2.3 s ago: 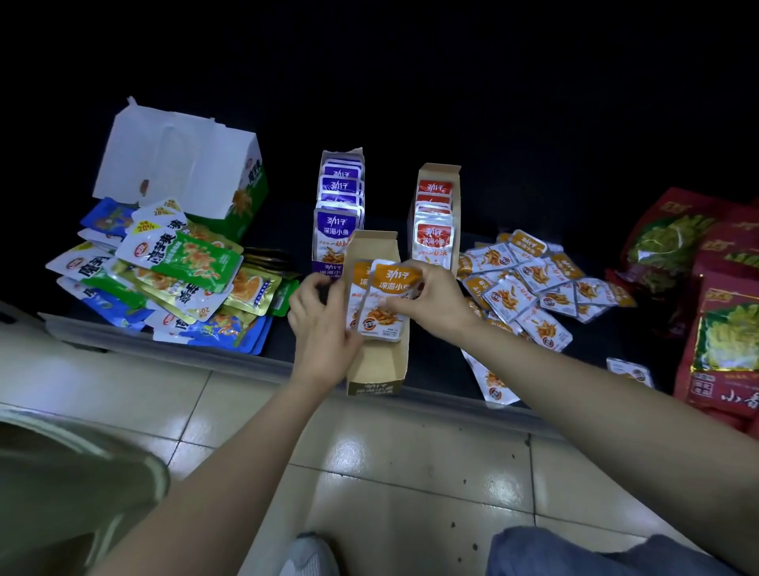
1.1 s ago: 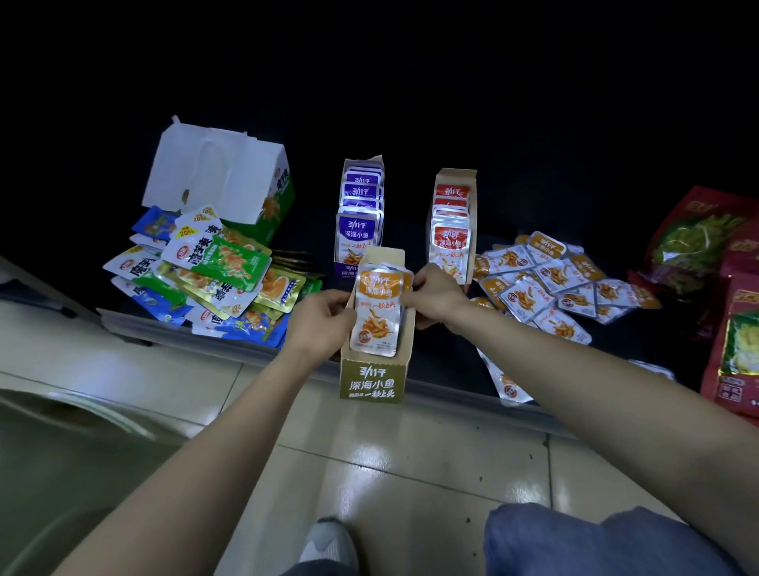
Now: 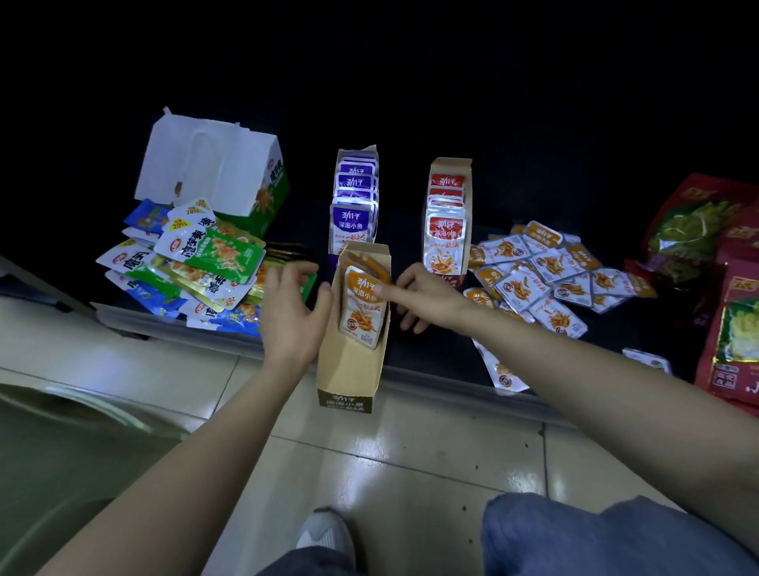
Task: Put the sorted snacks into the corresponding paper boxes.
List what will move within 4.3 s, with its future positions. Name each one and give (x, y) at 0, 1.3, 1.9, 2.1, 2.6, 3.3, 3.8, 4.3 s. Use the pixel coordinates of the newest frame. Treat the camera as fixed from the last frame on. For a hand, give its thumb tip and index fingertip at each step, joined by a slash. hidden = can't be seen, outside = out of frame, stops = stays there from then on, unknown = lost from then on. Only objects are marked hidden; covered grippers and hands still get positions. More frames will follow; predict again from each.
bunch of orange snack packets: hidden (520, 303) (513, 338) (511, 340) (511, 319) (526, 318) (528, 315) (482, 318)
left hand: (323, 282)/(314, 266) (517, 302)/(495, 295) (501, 335)/(491, 319) (487, 337)/(486, 328) (467, 312)/(465, 306) (479, 320)/(473, 304) (514, 287)/(520, 300) (487, 310)/(487, 306)
right hand: (374, 289)/(396, 287) (540, 325)/(532, 312) (525, 339)/(522, 315) (523, 350)/(541, 307) (546, 321)/(540, 317) (545, 315)/(546, 296) (526, 320)/(530, 296) (522, 308)/(518, 292)

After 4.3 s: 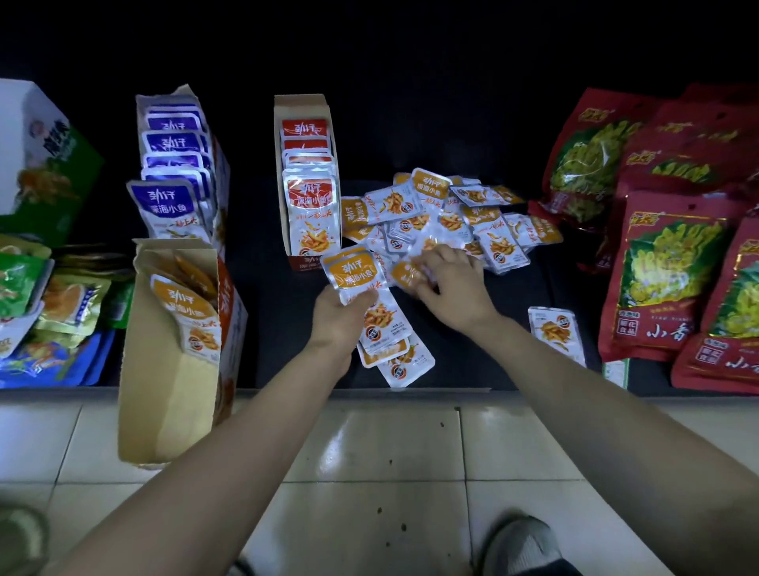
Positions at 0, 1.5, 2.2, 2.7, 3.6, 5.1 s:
bunch of orange snack packets: (368, 303) (413, 291) (433, 307) (206, 279) (188, 320) (166, 334)
purple and white snack packet: (404, 362) (404, 362) (404, 362) (404, 362) (404, 362) (434, 343)
purple and white snack packet: (557, 335) (557, 335) (557, 335) (557, 335) (557, 335) (502, 324)
left hand: (372, 292)/(372, 287) (406, 274)/(397, 268) (436, 291)/(425, 272) (157, 263)/(152, 249) (154, 333)/(131, 282) (437, 357)/(433, 292)
right hand: (416, 280)/(413, 260) (462, 279)/(478, 249) (433, 299)/(440, 251) (193, 284)/(203, 250) (193, 338)/(204, 268) (478, 337)/(483, 299)

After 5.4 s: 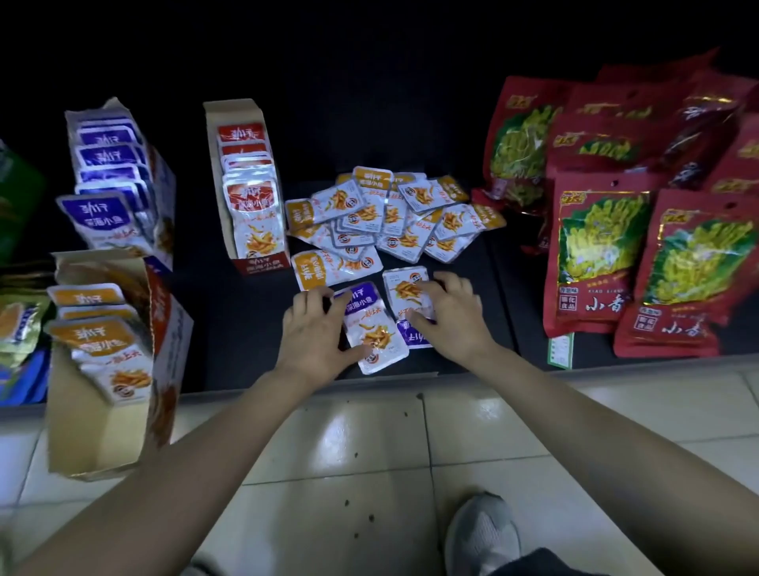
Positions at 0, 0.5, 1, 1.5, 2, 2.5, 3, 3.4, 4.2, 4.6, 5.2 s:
thick bunch of orange snack packets: (385, 214) (385, 214) (382, 215) (402, 253) (386, 254) (383, 255) (384, 243) (394, 258) (390, 259) (421, 251) (372, 247)
purple and white snack packet: (372, 327) (384, 341) stops
purple and white snack packet: (412, 306) (418, 328) stops
left hand: (373, 342)/(347, 283) (364, 285)/(352, 239) (358, 239)/(340, 201) (374, 271)/(345, 241) (365, 258)/(322, 248) (349, 243)/(336, 250) (363, 231)/(363, 239) (342, 228)/(348, 249) (369, 291)/(351, 261) (368, 290)/(345, 255) (330, 228)/(345, 242)
right hand: (410, 307)/(420, 276) (403, 259)/(407, 220) (400, 231)/(405, 192) (434, 247)/(440, 236) (410, 271)/(439, 223) (402, 245)/(401, 238) (384, 228)/(389, 226) (391, 256)/(406, 231) (383, 251)/(397, 240) (413, 246)/(415, 241) (369, 243)/(363, 228)

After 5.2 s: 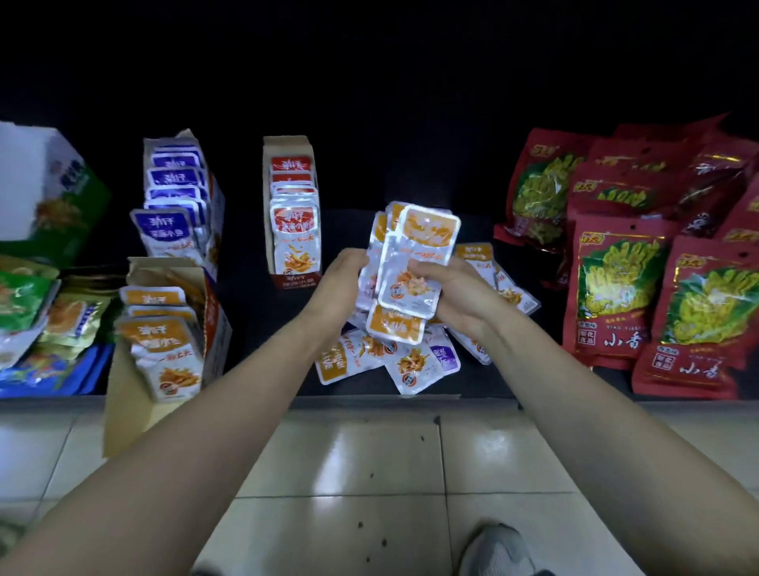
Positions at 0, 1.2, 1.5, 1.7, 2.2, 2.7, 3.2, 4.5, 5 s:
thick bunch of orange snack packets: (407, 271) (164, 351) (160, 369) (155, 382) stops
stack of orange snack packets: hidden (386, 307) (386, 307) (386, 307) (386, 307) (386, 307) (382, 300) (370, 316) (386, 289)
left hand: (371, 251)/(381, 265) (132, 354)/(128, 333) (114, 368)/(112, 309) (105, 378)/(94, 317) (150, 314)/(171, 280) (366, 336)/(359, 295) (366, 349)/(362, 302) (352, 345)/(331, 313) (341, 299)/(334, 292)
right hand: (404, 267)/(399, 254) (168, 358)/(190, 302) (173, 392)/(206, 294) (170, 383)/(209, 295) (203, 343)/(219, 304) (424, 320)/(423, 302) (379, 309)/(414, 280) (373, 332)/(399, 304) (380, 293)/(382, 291)

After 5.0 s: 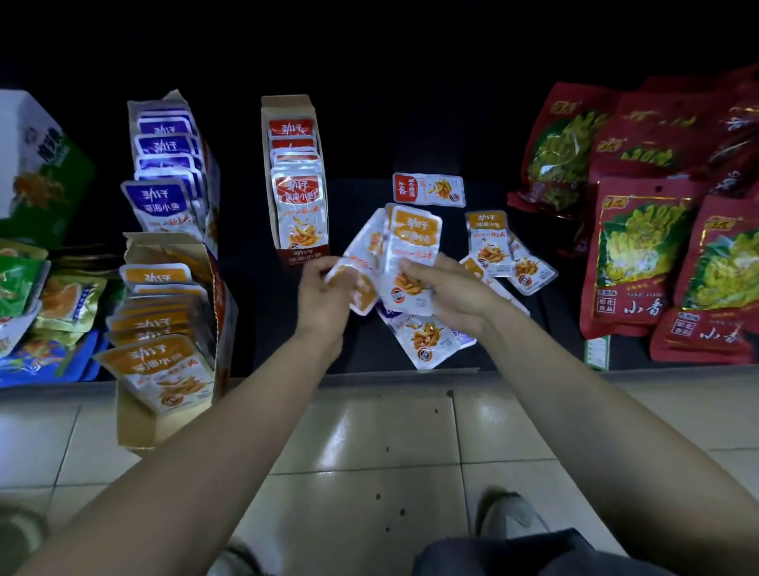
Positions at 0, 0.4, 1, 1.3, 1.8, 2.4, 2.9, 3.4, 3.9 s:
stack of orange snack packets: (397, 261) (467, 256) (431, 253) (350, 254) (204, 300) (191, 318) (191, 351) (175, 378) (163, 399)
left hand: (352, 273)/(345, 266) (394, 275)/(397, 253) (386, 255)/(393, 252) (327, 252)/(327, 250) (152, 336)/(167, 303) (100, 411)/(127, 371) (164, 414)/(135, 366) (109, 414)/(78, 343) (431, 337)/(444, 301)
right hand: (394, 266)/(394, 264) (456, 268)/(465, 257) (431, 263)/(430, 255) (350, 273)/(342, 254) (192, 318)/(188, 292) (164, 349)/(189, 324) (169, 391)/(185, 344) (231, 347)/(238, 282) (491, 301)/(486, 282)

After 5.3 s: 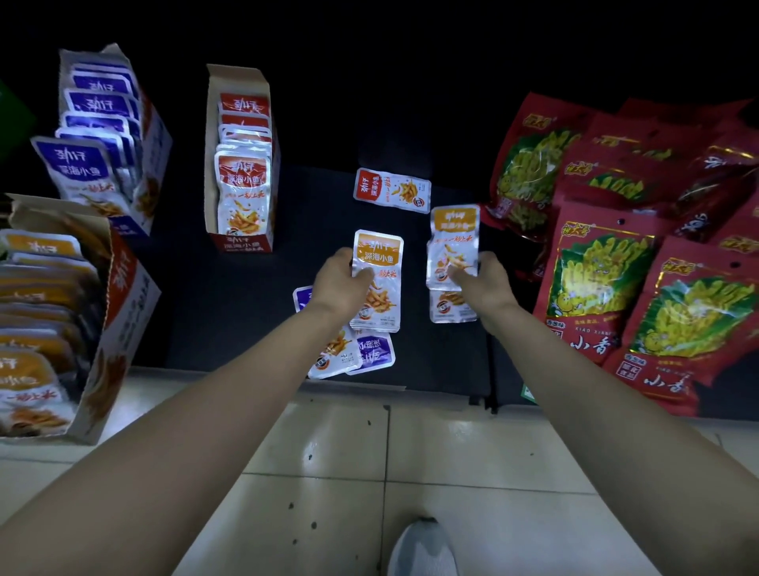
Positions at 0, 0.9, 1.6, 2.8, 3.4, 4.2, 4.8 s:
cardboard display box for orange snacks: (69, 321) (69, 321) (69, 321) (80, 321) (83, 315) (171, 263) (168, 183)
few orange snack packets: (448, 267) (197, 242) (32, 343) (41, 365) (78, 358) (170, 314) (167, 226)
left hand: (368, 268)/(370, 263) (165, 218)/(180, 197) outside (41, 410)/outside (30, 406)/(26, 349) (146, 332)/(142, 303) (162, 233)/(127, 231)
right hand: (449, 266)/(459, 263) (169, 219)/(168, 220) outside outside (43, 345)/(99, 271) (165, 299)/(172, 283) (175, 240)/(187, 221)

